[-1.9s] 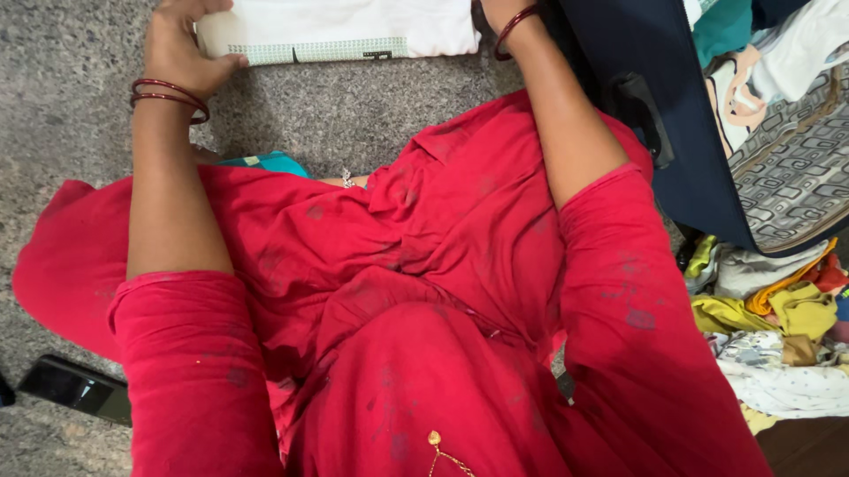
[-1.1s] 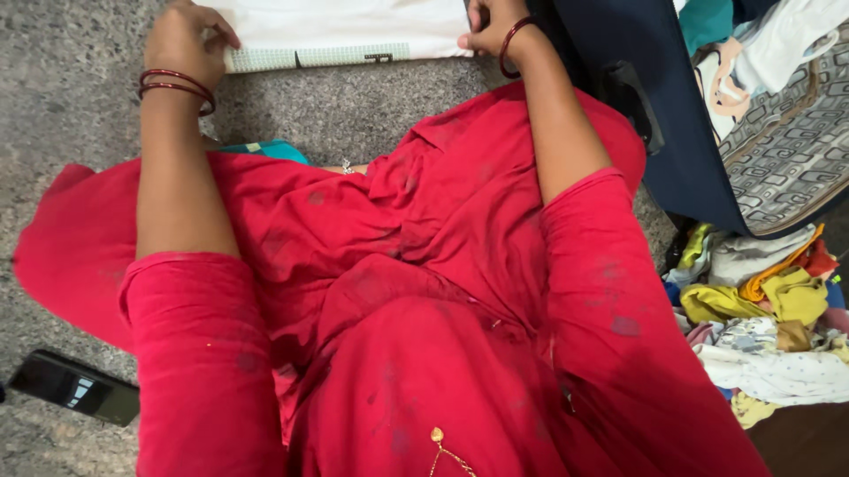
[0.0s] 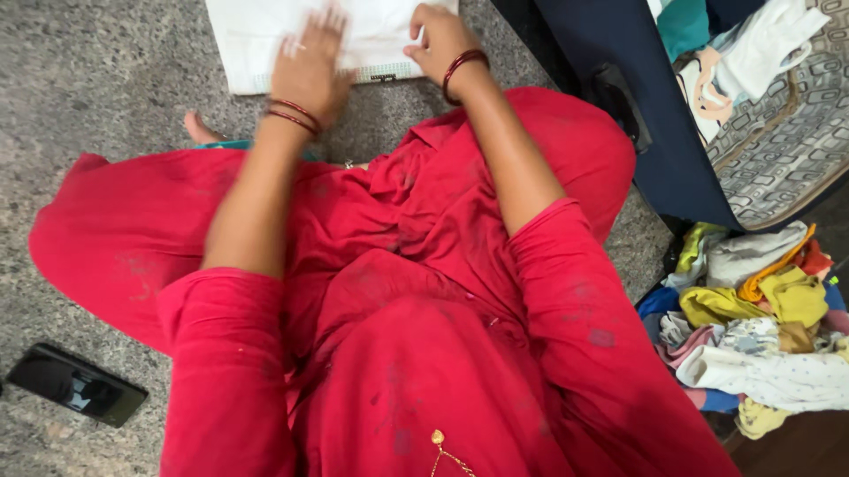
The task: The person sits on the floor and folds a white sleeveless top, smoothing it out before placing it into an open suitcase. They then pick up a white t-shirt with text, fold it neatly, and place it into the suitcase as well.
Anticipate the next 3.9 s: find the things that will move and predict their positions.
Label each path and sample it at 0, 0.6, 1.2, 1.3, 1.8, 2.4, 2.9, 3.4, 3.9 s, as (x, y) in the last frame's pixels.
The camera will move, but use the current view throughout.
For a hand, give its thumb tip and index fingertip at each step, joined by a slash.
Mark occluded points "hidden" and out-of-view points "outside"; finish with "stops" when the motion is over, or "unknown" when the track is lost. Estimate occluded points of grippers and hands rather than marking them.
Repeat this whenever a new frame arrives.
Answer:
white t-shirt with green PASSION print: (356, 36) (332, 36) (324, 28) (324, 28) (341, 21) (334, 14) (323, 15) (329, 18) (330, 16)
left hand: (353, 72)/(339, 17) (312, 70)/(260, 28) (370, 85)/(357, 33) (371, 87)/(361, 38) (301, 52)/(250, 11) (399, 68)/(395, 28) (384, 53)/(371, 11) (387, 62)/(394, 21) (395, 59)/(394, 24)
right hand: (411, 51)/(422, 35) (398, 70)/(406, 44) (386, 72)/(385, 48) (388, 72)/(387, 49) (447, 37)/(460, 19) (425, 1)/outside (434, 12)/outside (427, 67)/(418, 42) (457, 31)/(457, 9)

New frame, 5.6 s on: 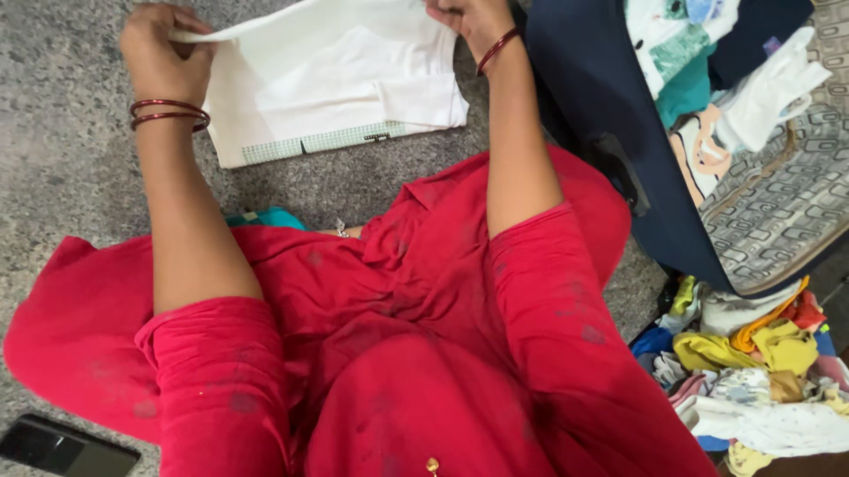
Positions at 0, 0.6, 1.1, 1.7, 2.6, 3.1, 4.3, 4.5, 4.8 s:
white t-shirt with green PASSION print: (338, 82) (340, 88) (332, 82) (328, 89) (320, 93) (323, 93) (321, 91) (326, 94) (326, 97)
left hand: (204, 52)/(200, 40) (229, 76)/(218, 61) (221, 71)/(192, 49) (214, 77)/(192, 60) (220, 88)/(187, 44) (347, 94)/(332, 43) (232, 69)/(230, 66) (160, 112)/(151, 97) (216, 129)/(213, 97)

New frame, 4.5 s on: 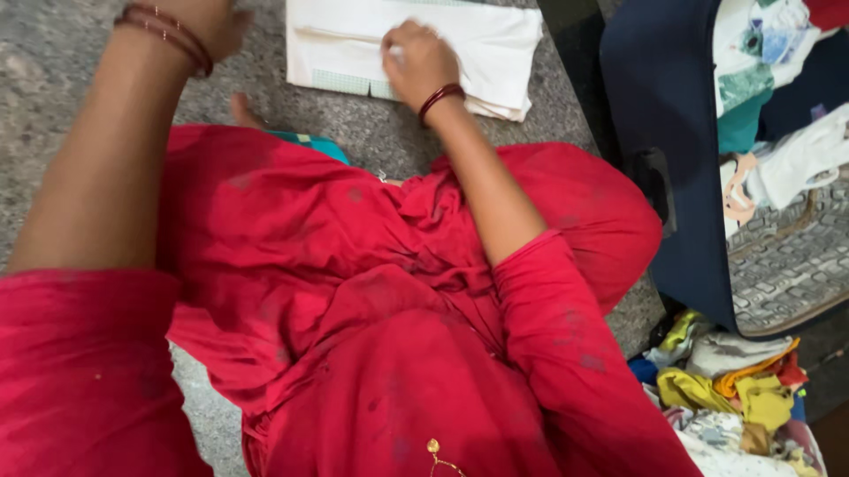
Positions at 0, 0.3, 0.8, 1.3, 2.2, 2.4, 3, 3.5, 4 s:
left hand: (251, 23)/(244, 5) (301, 56)/(307, 23) (315, 65)/(330, 34) (314, 75)/(322, 51) (302, 29)/(301, 24) (304, 28)/(302, 23) unknown
right hand: (387, 51)/(391, 46) (368, 66)/(371, 50) (357, 64)/(360, 52) (355, 67)/(352, 53) (354, 55)/(350, 42) (354, 56)/(347, 38) (446, 27)/(447, 19) (549, 90)/(525, 70) (526, 101)/(507, 87)

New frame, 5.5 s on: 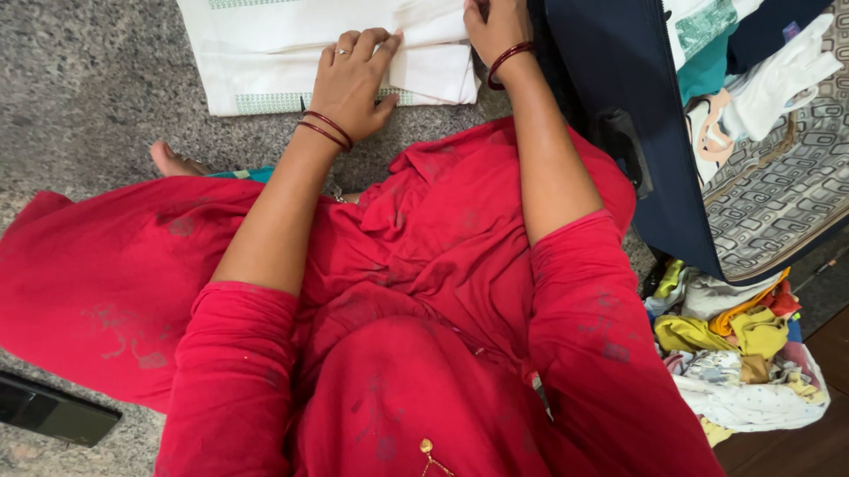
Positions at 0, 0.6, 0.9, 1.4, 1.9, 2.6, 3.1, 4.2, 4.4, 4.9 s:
white t-shirt with green PASSION print: (332, 46) (327, 47) (326, 48) (340, 45) (343, 53) (367, 69) (373, 71) (363, 50) (354, 50) (357, 40)
left hand: (394, 98)/(395, 33) (392, 102)/(394, 32) (394, 103)/(391, 32) (376, 70)/(363, 3) (269, 33)/outside (289, 60)/(231, 52) (288, 50)/(245, 42) (276, 45)/outside (279, 40)/outside (393, 79)/(358, 7)
right hand: (469, 2)/(475, 3) (431, 15)/outside (410, 27)/(414, 5) (405, 28)/(407, 10) (406, 42)/(402, 15) (411, 75)/(416, 40) (390, 109)/(385, 75) (335, 129)/(308, 39) (311, 122)/(293, 35) (367, 20)/(363, 2)

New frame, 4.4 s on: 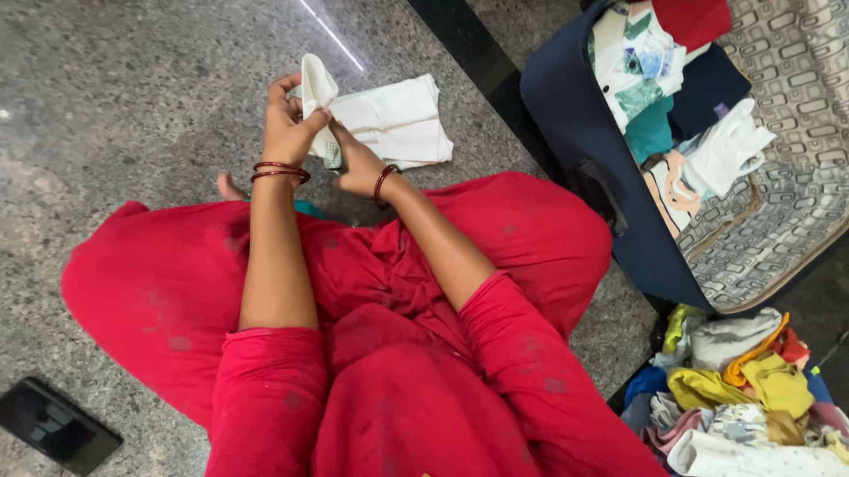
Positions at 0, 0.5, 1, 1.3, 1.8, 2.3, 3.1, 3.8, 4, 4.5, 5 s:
white t-shirt with green PASSION print: (375, 125) (379, 116) (396, 121) (403, 120) (407, 123) (409, 118) (405, 118) (401, 124) (395, 125) (398, 108) (397, 148)
left hand: (323, 112)/(301, 77) (403, 143)/(381, 94) (397, 125)/(382, 79) (413, 143)/(395, 93) (406, 138)/(383, 93) (415, 138)/(387, 84) (419, 146)/(380, 88) (416, 183)/(420, 115) (413, 175)/(421, 118) (381, 106)/(388, 97) (348, 108)/(379, 99)
right hand: (336, 178)/(331, 115) (387, 102)/(385, 93) (425, 109)/(428, 101) (437, 109)/(443, 103) (448, 104)/(458, 107) (380, 106)/(398, 77) (415, 97)/(440, 65) (433, 137)/(449, 142) (430, 136)/(435, 140) (481, 92)/(473, 92) (454, 122)/(417, 118)

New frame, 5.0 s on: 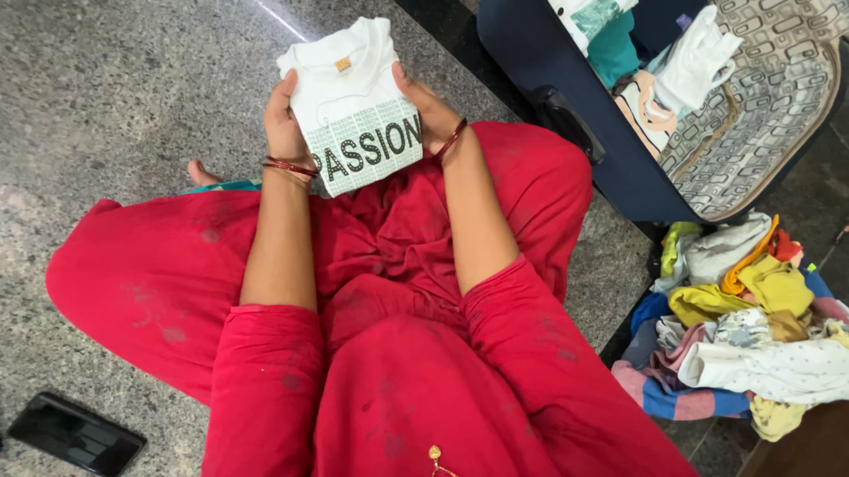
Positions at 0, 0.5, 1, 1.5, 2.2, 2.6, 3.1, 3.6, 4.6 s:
white t-shirt with green PASSION print: (350, 109) (351, 105) (361, 106) (354, 108) (347, 108) (348, 108) (307, 109) (306, 97) (424, 133)
left hand: (289, 75)/(321, 60) (316, 93)/(337, 78) (304, 84)/(343, 70) (298, 79)/(337, 62) (294, 77)/(335, 60) (285, 78)/(321, 57) (228, 82)/(262, 47) (224, 74)/(257, 52) (373, 106)/(406, 93)
right hand: (400, 69)/(365, 73) (386, 68)/(371, 58) (391, 65)/(387, 63) (374, 104)/(377, 80) (369, 101)/(375, 94) (414, 83)/(421, 74) (561, 43)/(553, 34) (499, 56)/(504, 55) (452, 152)/(449, 105)

